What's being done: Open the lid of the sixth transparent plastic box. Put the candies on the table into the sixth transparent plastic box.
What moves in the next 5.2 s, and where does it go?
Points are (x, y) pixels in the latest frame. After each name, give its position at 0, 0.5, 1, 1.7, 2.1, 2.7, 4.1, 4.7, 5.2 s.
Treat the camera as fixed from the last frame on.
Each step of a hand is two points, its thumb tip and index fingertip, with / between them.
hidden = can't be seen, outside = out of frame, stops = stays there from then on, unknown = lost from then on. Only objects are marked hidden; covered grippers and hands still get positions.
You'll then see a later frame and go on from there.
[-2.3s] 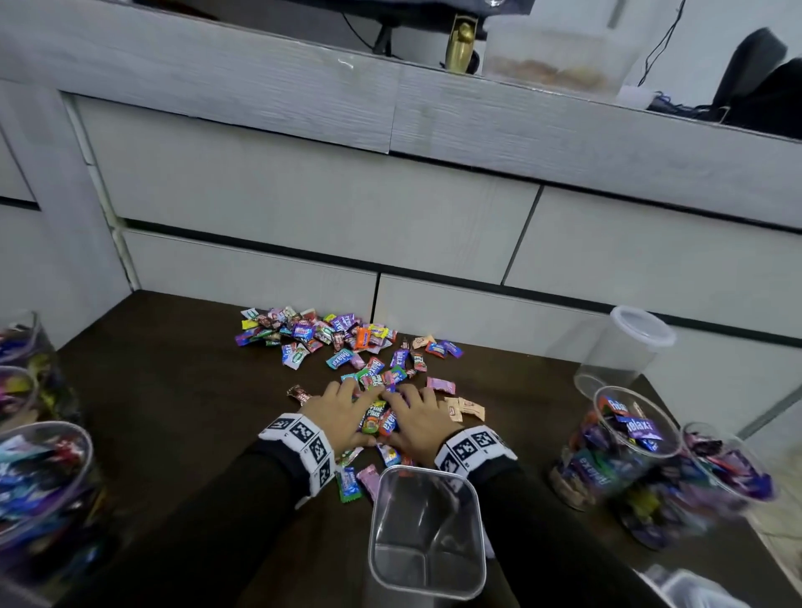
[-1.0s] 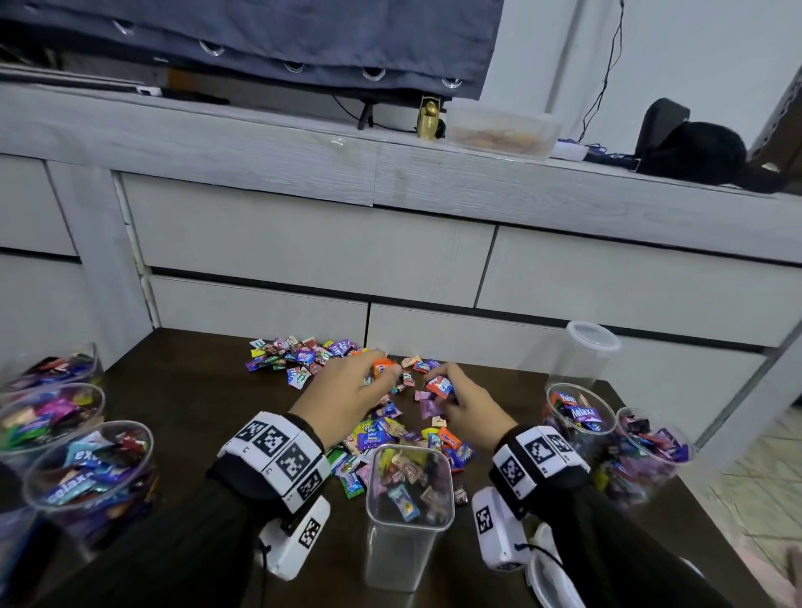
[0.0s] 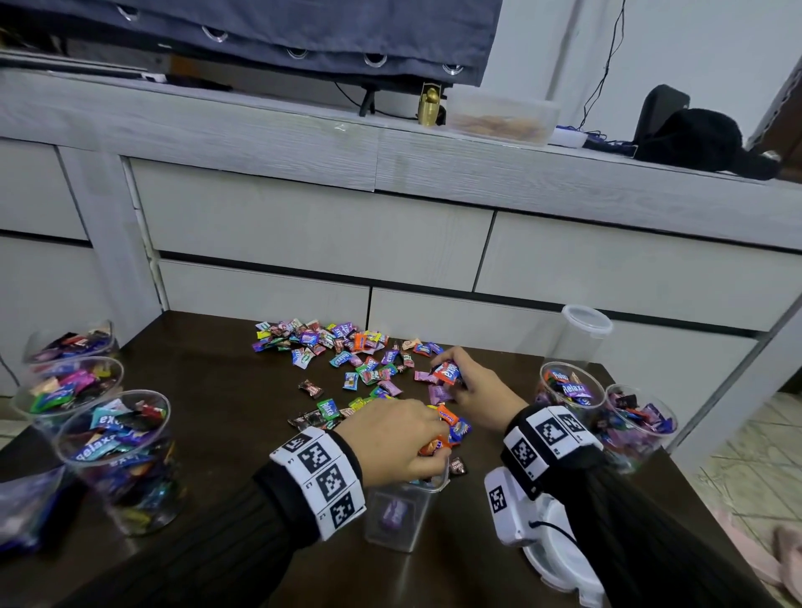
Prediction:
handful of mixed wrapped candies: (432, 448) (430, 447) (398, 505) hidden hidden hidden hidden hidden hidden
handful of mixed wrapped candies: (447, 374) (453, 371) (459, 373) (401, 437) (387, 460) (384, 522) hidden hidden hidden
handful of colorful wrapped candies: hidden hidden hidden hidden hidden (334, 421) (371, 410) (364, 344) (404, 416)
handful of colorful wrapped candies: hidden hidden hidden hidden hidden (441, 423) (401, 410) (433, 383) (454, 366)
left hand: (448, 447)/(437, 439) (452, 449)/(444, 442) (441, 419)/(433, 408) (390, 503)/(395, 384) (382, 504)/(388, 388) (348, 442)/(313, 391) (367, 414)/(358, 403) (370, 352)/(360, 339) (412, 422)/(414, 406)
right hand: (451, 386)/(432, 366) (461, 386)/(437, 364) (463, 388)/(443, 363) (411, 427)/(376, 416) (399, 458)/(363, 433) (425, 465)/(466, 411) (400, 417)/(399, 398) (426, 392)/(426, 377) (436, 368)/(441, 355)

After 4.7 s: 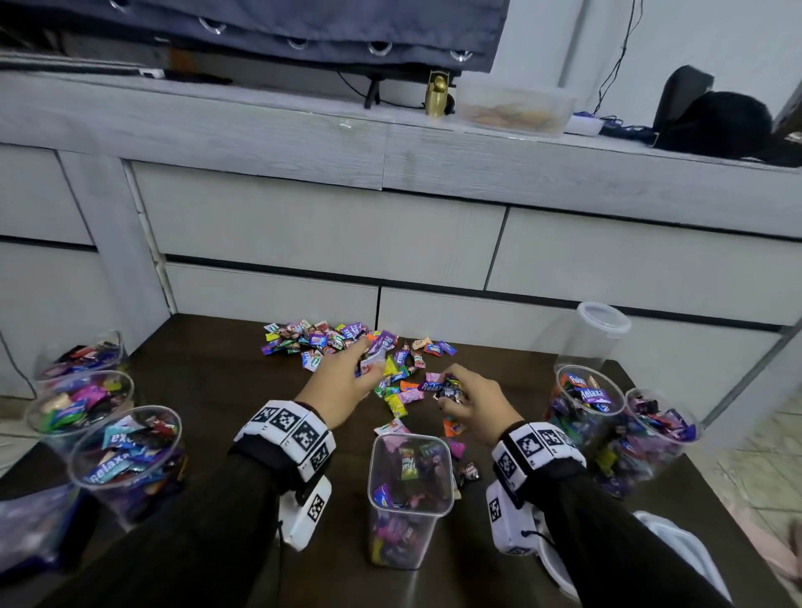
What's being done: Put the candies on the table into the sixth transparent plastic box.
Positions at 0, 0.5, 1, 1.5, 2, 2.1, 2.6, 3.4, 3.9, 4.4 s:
handful of colorful wrapped candies: (375, 351) (419, 430) (422, 468) (423, 479) (405, 504) (405, 504) hidden hidden hidden hidden
handful of colorful wrapped candies: (446, 389) (468, 374) (464, 373) (453, 384) (449, 387) (441, 395) (416, 428) (402, 457) (403, 488) (403, 488)
left hand: (381, 360)/(370, 346) (428, 437)/(429, 419) (428, 473)/(436, 438) (430, 494)/(430, 452) (435, 466)/(400, 443) (425, 479)/(388, 440) (408, 533)/(409, 451) (412, 517)/(404, 439) (410, 524)/(411, 431) (377, 463)/(384, 408)
right hand: (439, 398)/(439, 383) (450, 377)/(455, 363) (444, 378)/(449, 362) (431, 389)/(434, 374) (426, 395)/(430, 378) (420, 404)/(424, 387) (392, 438)/(393, 424) (385, 469)/(384, 444) (378, 426)/(379, 442) (437, 401)/(436, 392)

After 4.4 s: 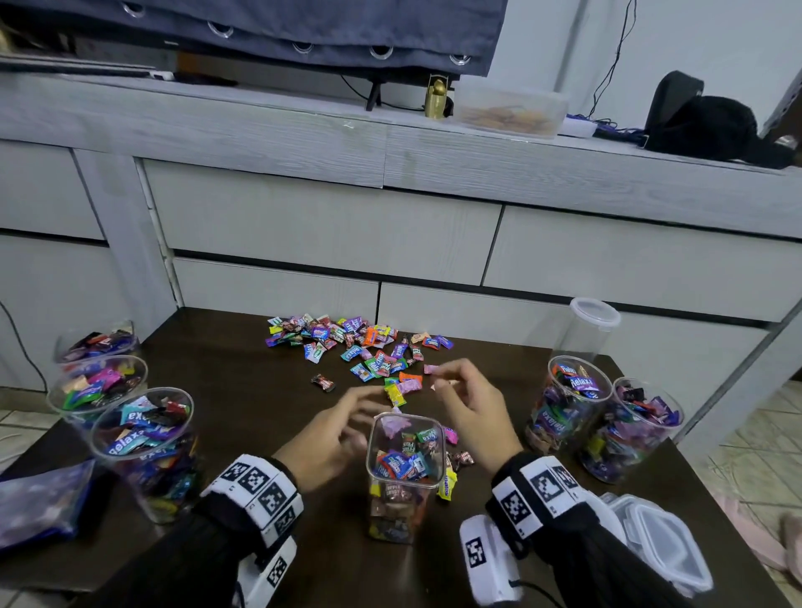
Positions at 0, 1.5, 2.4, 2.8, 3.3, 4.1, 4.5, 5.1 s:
handful of green and blue candies: hidden (374, 379) (374, 395) (380, 392) (370, 374) (418, 418) (420, 454) (409, 457)
handful of pink and purple candies: hidden (395, 427) (384, 423) (389, 416) (446, 391) (465, 368) (466, 367) (473, 361)
left hand: (377, 437)/(384, 393) (378, 396)/(380, 355) (385, 413)/(384, 379) (379, 404)/(373, 388) (378, 373)/(369, 368) (432, 423)/(424, 409) (434, 461)/(434, 443) (436, 457)/(427, 441)
right hand: (433, 385)/(433, 377) (381, 396)/(383, 360) (378, 426)/(378, 396) (396, 412)/(395, 395) (437, 387)/(433, 382) (448, 368)/(444, 362) (449, 367)/(445, 362) (455, 365)/(451, 359)

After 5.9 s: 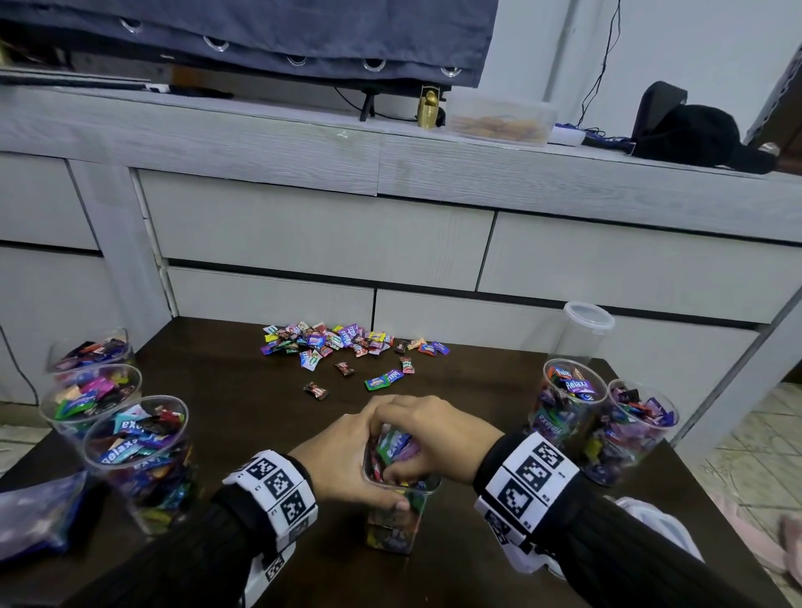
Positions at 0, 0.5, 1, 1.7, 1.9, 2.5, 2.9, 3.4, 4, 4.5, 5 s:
clear rectangular plastic box: (397, 493) (400, 490) (400, 487) (384, 477) (384, 479) (391, 451) (389, 452) (387, 451) (386, 450) (388, 448) (389, 462)
handful of pink and purple candies: (396, 446) (404, 469) (389, 445) (389, 445) (389, 445) (389, 445) (389, 445) (389, 445) (389, 445) (389, 445) hidden
small bunch of green and purple candies: (385, 379) (385, 379) (385, 379) (385, 379) (385, 379) (392, 375) (393, 365) (408, 389) (418, 371) (430, 350) (386, 411)
left hand: (408, 502)/(411, 407) (410, 503)/(409, 409) (408, 504)/(407, 409) (389, 494)/(391, 394) (388, 492)/(390, 391) (393, 448)/(388, 362) (393, 448)/(388, 365) (392, 455)/(387, 372) (393, 455)/(387, 378) (397, 455)/(387, 381) (404, 459)/(391, 385)
right hand: (388, 472)/(374, 433) (381, 464)/(392, 438) (402, 435)/(397, 423) (425, 463)/(467, 406) (407, 455)/(444, 406) (389, 406)/(405, 357) (367, 402)/(374, 376) (393, 410)/(409, 395) (405, 425)/(408, 420) (418, 352)/(419, 362) (374, 426)/(372, 407)

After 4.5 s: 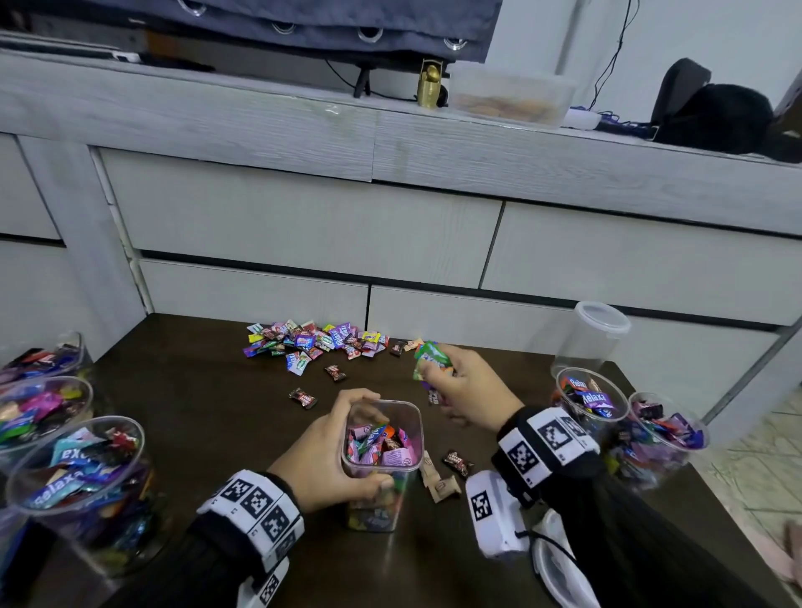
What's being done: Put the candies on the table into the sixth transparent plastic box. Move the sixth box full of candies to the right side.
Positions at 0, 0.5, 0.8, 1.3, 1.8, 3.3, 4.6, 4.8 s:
clear rectangular plastic box: (382, 464) (382, 489) (383, 488) (382, 495) (384, 483) (390, 511) (499, 426) (501, 417)
small bunch of green and purple candies: (431, 364) (380, 436) (381, 442) (371, 460) (381, 455) hidden hidden hidden
few beige and brown candies: (444, 476) (444, 476) (444, 476) (444, 476) (449, 474) (402, 446) hidden hidden
left hand: (392, 484)/(381, 397) (400, 492)/(385, 402) (399, 493)/(385, 406) (398, 493)/(385, 402) (397, 498)/(387, 407) (407, 514)/(397, 416) (374, 499)/(365, 449) (374, 500)/(365, 450)
right hand: (416, 363)/(418, 374) (365, 452)/(363, 428) (372, 465)/(357, 419) (375, 467)/(357, 449) (446, 497)/(458, 423) (408, 440)/(389, 410) (500, 416)/(496, 361) (504, 405)/(503, 356)

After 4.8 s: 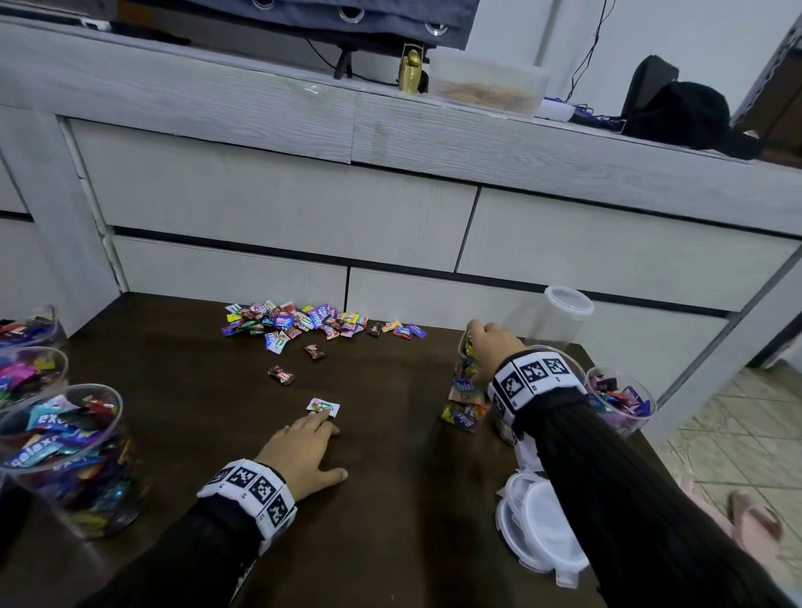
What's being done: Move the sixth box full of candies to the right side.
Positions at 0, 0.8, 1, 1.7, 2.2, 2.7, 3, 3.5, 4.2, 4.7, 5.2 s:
clear rectangular plastic box: (467, 386) (483, 366) stops
round clear container with lid: (559, 317) (550, 318) (546, 322) (535, 264) (393, 362) (358, 466) (366, 465) (368, 467) (368, 462) (388, 463) (392, 463)
left hand: (350, 468)/(342, 423) (377, 429)/(370, 392) (377, 431)/(370, 392) (379, 418)/(370, 380) (380, 430)/(352, 329) (373, 491)/(375, 402) (369, 493)/(379, 417) (383, 495)/(382, 413) (387, 485)/(377, 394) (393, 487)/(382, 390) (399, 486)/(400, 408)
right hand: (474, 379)/(474, 334) (550, 302)/(560, 288) (543, 313)/(556, 302) (531, 256)/(562, 219) (407, 367)/(400, 299) (371, 466)/(360, 399) (353, 369)/(372, 399) (356, 383)/(387, 397) (372, 398)/(416, 400) (375, 372)/(397, 384) (400, 369)/(396, 398)

